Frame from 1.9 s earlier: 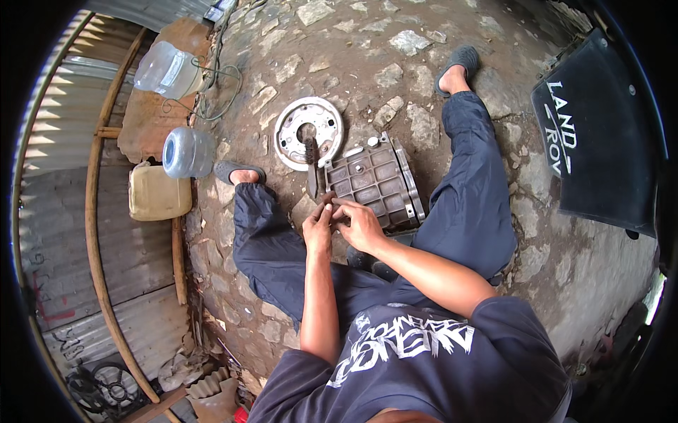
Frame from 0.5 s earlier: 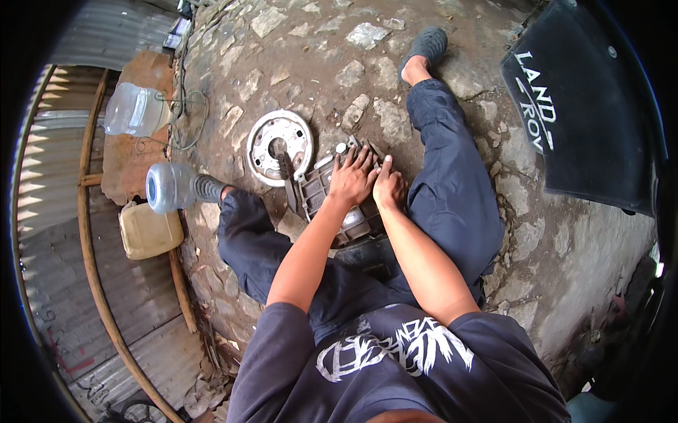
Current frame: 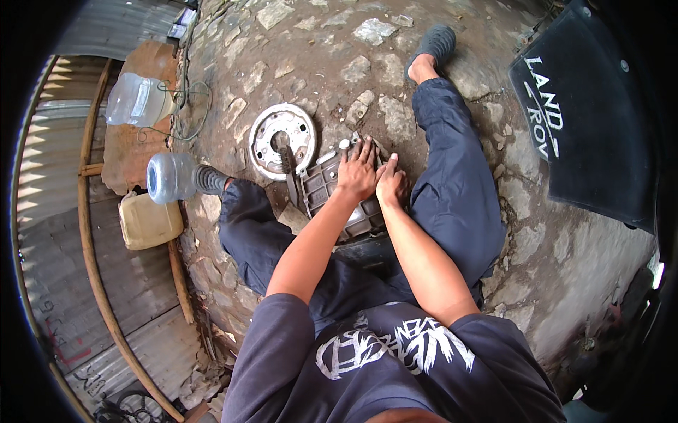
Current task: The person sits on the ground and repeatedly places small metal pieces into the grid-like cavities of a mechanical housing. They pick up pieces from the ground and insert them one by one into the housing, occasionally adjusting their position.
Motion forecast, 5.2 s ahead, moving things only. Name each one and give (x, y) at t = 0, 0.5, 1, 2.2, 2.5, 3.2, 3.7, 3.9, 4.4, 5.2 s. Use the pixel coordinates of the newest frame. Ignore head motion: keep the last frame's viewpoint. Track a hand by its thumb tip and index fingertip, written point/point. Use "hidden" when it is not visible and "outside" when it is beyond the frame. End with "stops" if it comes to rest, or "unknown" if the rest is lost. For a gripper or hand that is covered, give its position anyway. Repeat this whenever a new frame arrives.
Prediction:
brown sandpaper piece: hidden hidden hidden hidden hidden hidden (366, 155) (366, 157) (365, 162) (365, 171)
left hand: (386, 166)/(375, 145) (383, 169)/(374, 154) (379, 174)/(376, 159) (362, 178)/(362, 147) (364, 169)/(364, 143) (362, 168)/(364, 143) (360, 167)/(365, 144) (360, 176)/(361, 146) (374, 187)/(370, 163) (368, 172)/(367, 162)

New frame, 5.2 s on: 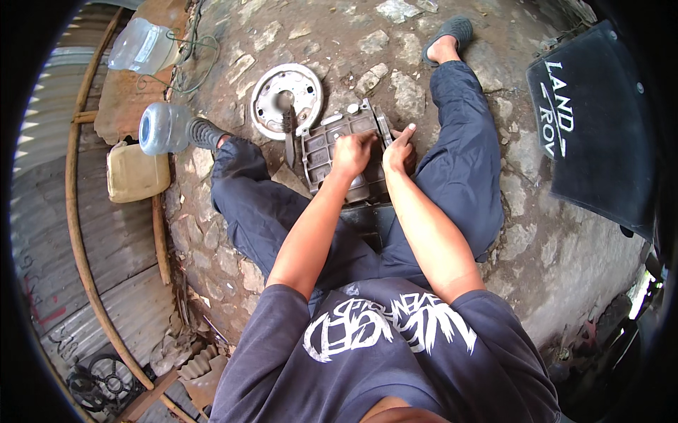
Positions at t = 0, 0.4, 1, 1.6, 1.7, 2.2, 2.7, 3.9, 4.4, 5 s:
brown sandpaper piece: (370, 139) hidden hidden hidden hidden hidden hidden hidden hidden (349, 106)
left hand: (373, 141)/(372, 130) (371, 135)/(360, 119) (371, 141)/(358, 121) (382, 135)/(368, 116) (382, 140)/(367, 122) (384, 137)/(369, 115) (373, 119)/(373, 112) (388, 117)/(365, 100) (382, 120)/(374, 110) (358, 111)/(337, 111)

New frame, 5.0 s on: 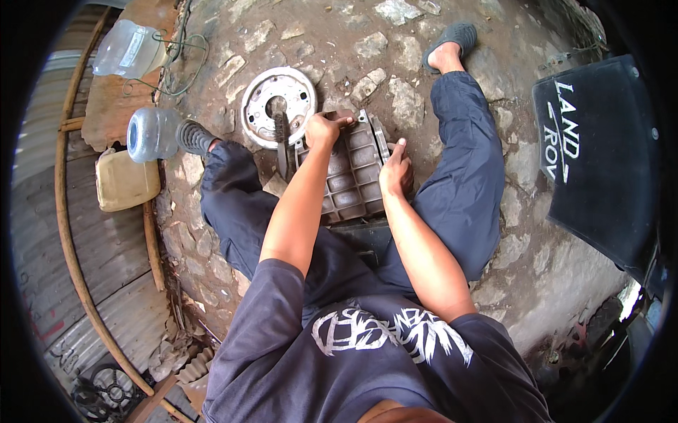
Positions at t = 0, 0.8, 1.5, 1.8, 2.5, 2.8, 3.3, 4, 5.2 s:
brown sandpaper piece: (341, 116) (344, 122) (322, 130) (321, 182) (322, 193) (305, 183) (305, 179) (320, 189) (321, 176)
left hand: (351, 121)/(328, 120) (351, 123)/(324, 131) (335, 127)/(323, 123) (324, 188)/(311, 179) (301, 200)/(299, 191) (277, 180)/(285, 174) (293, 194)/(297, 180) (306, 190)/(298, 176) (315, 186)/(310, 174)
right hand: (403, 140)/(390, 148) (401, 140)/(387, 148) (397, 136)/(392, 147) (397, 132)/(396, 141) (330, 181)/(326, 175) (319, 181)/(321, 166) (318, 178)/(317, 158) (320, 174)/(322, 163) (321, 174)/(321, 154)

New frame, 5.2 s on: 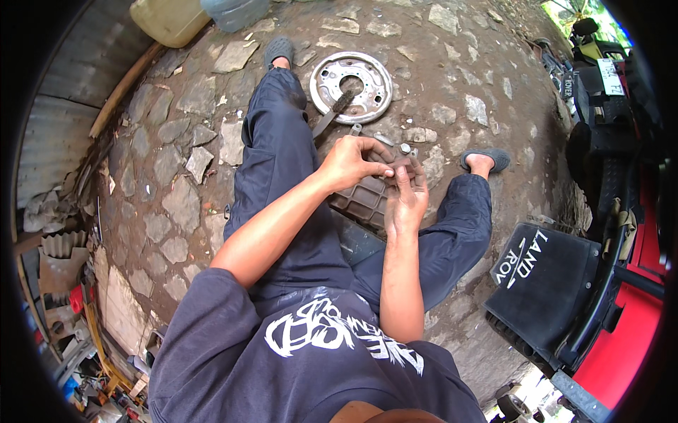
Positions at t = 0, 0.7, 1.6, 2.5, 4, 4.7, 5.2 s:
brown sandpaper piece: (396, 169) (392, 174) (365, 175) (359, 164) (354, 172) (350, 170) (346, 165)
left hand: (388, 172)/(386, 161) (364, 161)/(354, 161) (332, 157)/(330, 174) (332, 155)/(331, 170) (325, 154)/(330, 169) (321, 138)/(335, 149) (322, 135)/(342, 143)
right hand: (402, 168)/(407, 156) (400, 168)/(396, 165) (363, 178)/(361, 172) (355, 168)/(361, 160) (347, 178)/(353, 167) (339, 176)/(349, 167) (339, 170)/(348, 162)

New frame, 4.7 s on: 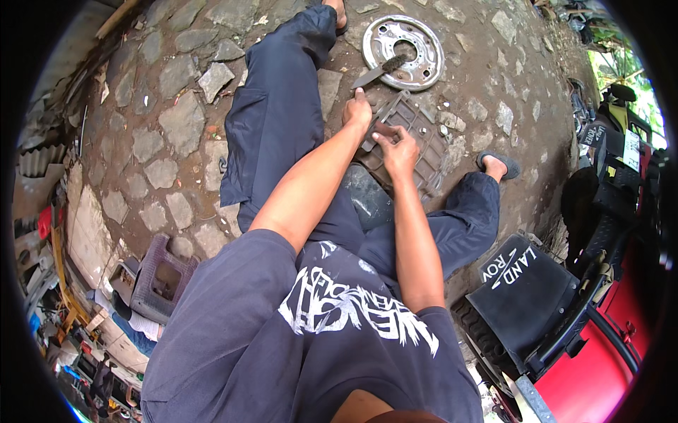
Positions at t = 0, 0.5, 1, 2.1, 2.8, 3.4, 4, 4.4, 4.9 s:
brown sandpaper piece: (386, 131) (384, 125) (387, 131) (400, 137) (383, 129) (380, 123) (395, 124) (381, 127) (373, 121)
left hand: (355, 89)/(364, 104) (358, 86)/(373, 101) (362, 89)/(369, 104) (371, 95)/(364, 110) (367, 100)/(360, 113) (366, 98)/(362, 109) (384, 128)/(384, 118) (370, 130)/(366, 119) (364, 125)/(365, 117)
right hand: (374, 134)/(384, 128) (375, 128)/(385, 123) (375, 131)/(385, 125) (388, 137)/(397, 132) (377, 133)/(383, 125) (372, 127)/(376, 120) (382, 127)/(393, 119) (375, 134)/(386, 123) (372, 130)/(385, 123)

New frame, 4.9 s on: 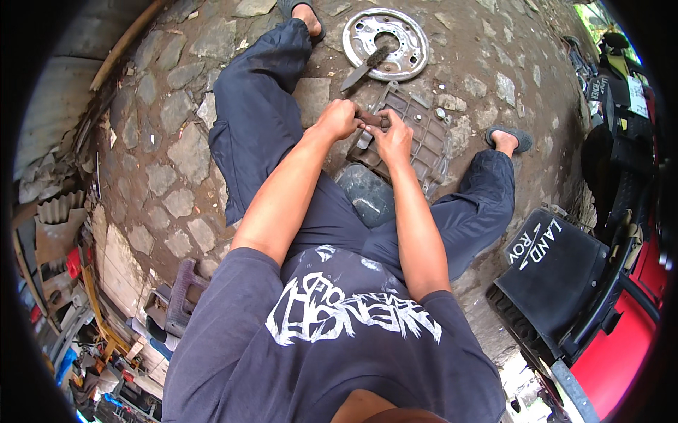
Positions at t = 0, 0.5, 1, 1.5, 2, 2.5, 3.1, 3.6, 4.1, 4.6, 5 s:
brown sandpaper piece: (371, 118) (373, 121) (381, 127) (377, 125) (379, 127) (377, 127) (383, 128) (382, 124) (381, 126) (483, 180) (430, 182)
left hand: (363, 124)/(363, 116) (365, 125)/(358, 118) (370, 130)/(365, 122) (368, 129)/(361, 121) (364, 125)/(359, 117) (363, 126)/(357, 126) (361, 110)/(363, 114) (354, 113)/(355, 114) (359, 107)/(357, 107) (396, 120)/(380, 101) (411, 137)/(401, 114)
right hand: (370, 128)/(382, 118) (370, 131)/(386, 124) (378, 135)/(392, 127) (376, 134)/(389, 126) (382, 132)/(384, 120) (372, 132)/(377, 122) (378, 132)/(380, 123) (372, 129)/(379, 118) (371, 133)/(381, 123) (470, 178)/(477, 173) (423, 186)/(431, 178)

